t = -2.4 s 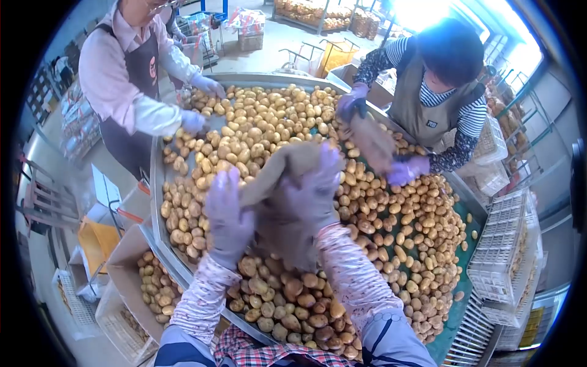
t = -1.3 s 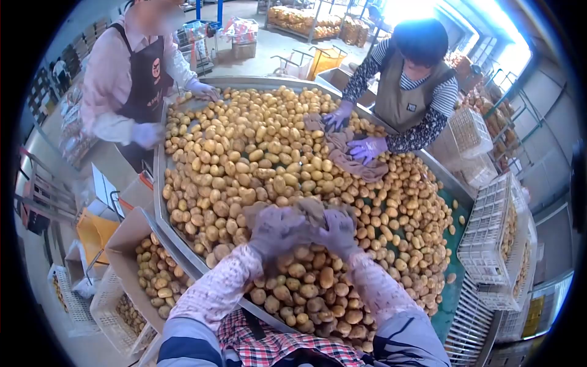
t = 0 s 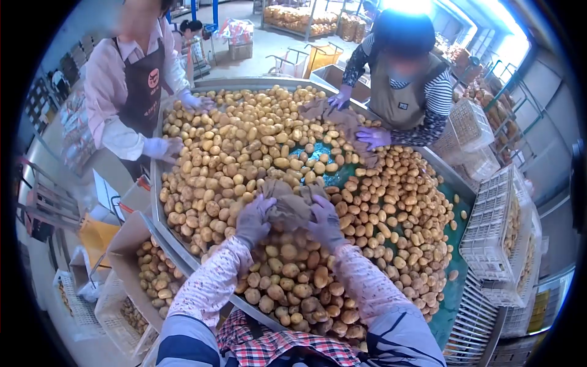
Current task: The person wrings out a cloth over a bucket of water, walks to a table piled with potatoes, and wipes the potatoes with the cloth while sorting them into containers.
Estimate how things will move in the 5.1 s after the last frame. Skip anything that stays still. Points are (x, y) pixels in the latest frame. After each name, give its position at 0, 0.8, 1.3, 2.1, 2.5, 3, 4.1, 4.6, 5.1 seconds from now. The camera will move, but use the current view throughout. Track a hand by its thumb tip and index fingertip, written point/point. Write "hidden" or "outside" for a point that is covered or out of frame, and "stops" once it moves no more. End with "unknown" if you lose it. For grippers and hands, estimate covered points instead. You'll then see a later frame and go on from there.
grey-brown cloth: (289, 202) (259, 185) (261, 223) (237, 149) (255, 193) (252, 180) (264, 231) (234, 173) (239, 163)
left hand: (270, 224)/(273, 200) (251, 207)/(242, 174) (235, 240)/(241, 215) (233, 161)/(228, 141) (246, 209)/(242, 187) (247, 207)/(243, 180) (249, 255)/(253, 235) (232, 176)/(219, 156) (236, 168)/(221, 156)
right hand: (304, 221)/(310, 207) (265, 197)/(271, 167) (293, 222)/(286, 209) (229, 151)/(243, 136) (247, 202)/(257, 184) (253, 193)/(259, 176) (271, 250)/(270, 226) (232, 166)/(241, 154) (236, 160)/(245, 148)

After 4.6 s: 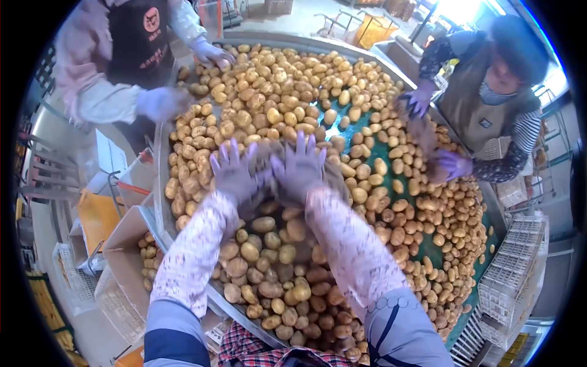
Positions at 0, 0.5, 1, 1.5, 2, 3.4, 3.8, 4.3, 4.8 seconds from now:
grey-brown cloth: (273, 172) (282, 156) (335, 266) (278, 180) (291, 161) (325, 150) (337, 170) (318, 119) (356, 212)
left hand: (272, 177)/(253, 144) (278, 164)/(255, 141) (303, 303)/(311, 285) (270, 189)/(247, 158) (280, 171)/(268, 148) (321, 202)/(314, 167) (270, 131)/(271, 120) (283, 134)/(287, 118) (256, 183)/(265, 178)
right hand: (273, 165)/(287, 145) (277, 152)/(291, 134) (345, 283)/(350, 267) (273, 185)/(284, 155) (290, 169)/(305, 146) (332, 165)/(341, 157) (366, 152)/(363, 146) (310, 113)/(325, 97) (358, 228)/(361, 206)

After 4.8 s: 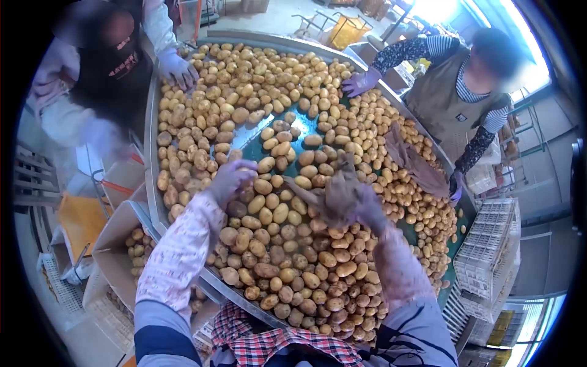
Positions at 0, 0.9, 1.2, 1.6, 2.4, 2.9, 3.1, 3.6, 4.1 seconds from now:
grey-brown cloth: (338, 195) (314, 255) (311, 265) (377, 226) (340, 176) (332, 292) (324, 261) (341, 256) (349, 257)
yellow-brown potato: hidden (268, 260) (275, 264) (287, 270) (272, 261) (261, 254) (236, 291) hidden hidden
yellow oval potato: hidden hidden hidden hidden (279, 181) (267, 277) (240, 313) hidden hidden
left hand: (250, 171)/(256, 167) (250, 237)/(274, 239) (315, 285)/(321, 270) (296, 264)/(295, 249) (285, 187)/(281, 178) (245, 246)/(280, 245) (215, 291)/(241, 283) (155, 312)/(164, 292) (300, 257)/(305, 230)
right hand: (340, 208)/(341, 189) (332, 251)/(325, 242) (310, 288)/(318, 268) (385, 224)/(391, 210) (336, 190)/(353, 174) (330, 313)/(343, 285) (320, 270)/(334, 245) (361, 253)/(354, 243) (332, 271)/(349, 244)

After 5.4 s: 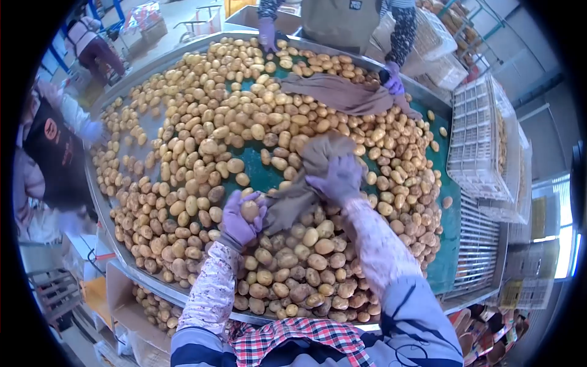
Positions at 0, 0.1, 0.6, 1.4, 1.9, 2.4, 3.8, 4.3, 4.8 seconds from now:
grey-brown cloth: (312, 174) (306, 165) (317, 219) (302, 161) (310, 195) (361, 138) (259, 255) (269, 269) (284, 263)
round brownish potato: (249, 210) (259, 219) (245, 231) hidden hidden hidden hidden (165, 321) hidden
left hand: (234, 193)/(256, 196) (250, 198)/(264, 204) (228, 211)/(248, 214) (261, 136)/(266, 117) (234, 163)/(245, 150) (270, 131)/(277, 117) (249, 273)/(245, 250) (152, 309)/(153, 298) (250, 304)/(221, 275)
right hand: (311, 182)/(333, 153) (305, 161)/(329, 136) (331, 233)/(339, 198) (293, 164)/(314, 137) (307, 211)/(318, 182) (361, 137)/(382, 126) (271, 276)/(266, 255) (281, 276)/(276, 262) (296, 297)/(305, 259)

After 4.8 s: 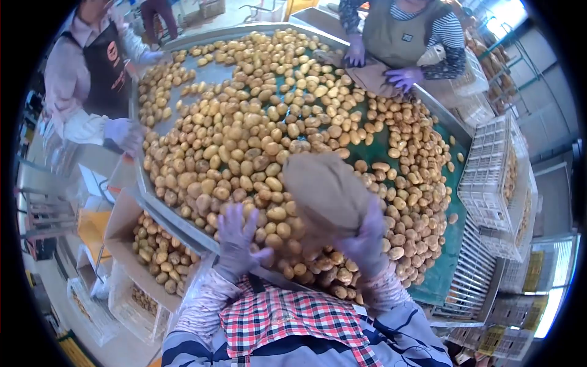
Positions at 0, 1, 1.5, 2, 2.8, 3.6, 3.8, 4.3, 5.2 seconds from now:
grey-brown cloth: (323, 195) (302, 158) (451, 207) (418, 219) (448, 238) (406, 183) (353, 153) (275, 187) (315, 199)
yellow oval potato: hidden hidden hidden hidden hidden (321, 225) (275, 218) (185, 247) hidden
small yellow potato: hidden hidden hidden hidden hidden (328, 206) (278, 195) (181, 228) hidden
left hand: (264, 250)/(249, 211) (279, 172)/(280, 136) (423, 241)/(416, 231) (407, 182)/(412, 167) (423, 196)/(417, 189) (323, 198)/(336, 202) (263, 192)/(280, 182) (170, 229)/(179, 215) (297, 211)/(287, 180)
right hand: (324, 231)/(342, 194) (314, 172)/(319, 158) (466, 196)/(471, 191) (427, 208)/(429, 203) (474, 234)/(477, 231) (397, 173)/(410, 167) (328, 156)/(349, 138) (273, 210)/(267, 183) (330, 225)/(342, 183)

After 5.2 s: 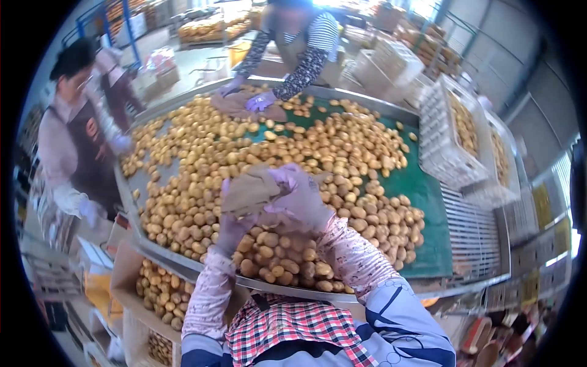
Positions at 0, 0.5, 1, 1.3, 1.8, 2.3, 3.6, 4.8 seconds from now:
grey-brown cloth: (257, 193) (304, 192) (272, 131) (255, 142) (324, 170) (323, 153) (247, 173) (231, 153)
yellow potato: hidden hidden hidden hidden hidden (236, 134) (145, 327) hidden
left hand: (250, 210)/(236, 187) (274, 196)/(264, 173) (252, 179)/(236, 160) (249, 188)/(237, 166) (228, 141)/(226, 130) (239, 137)/(238, 130) (136, 330)/(138, 321) (217, 157)/(211, 141)
right hand: (270, 206)/(269, 173) (300, 208)/(317, 181) (250, 134)/(260, 123) (247, 155)/(247, 152) (330, 181)/(345, 162) (318, 150)/(338, 141) (253, 189)/(251, 179) (222, 160)/(224, 138)

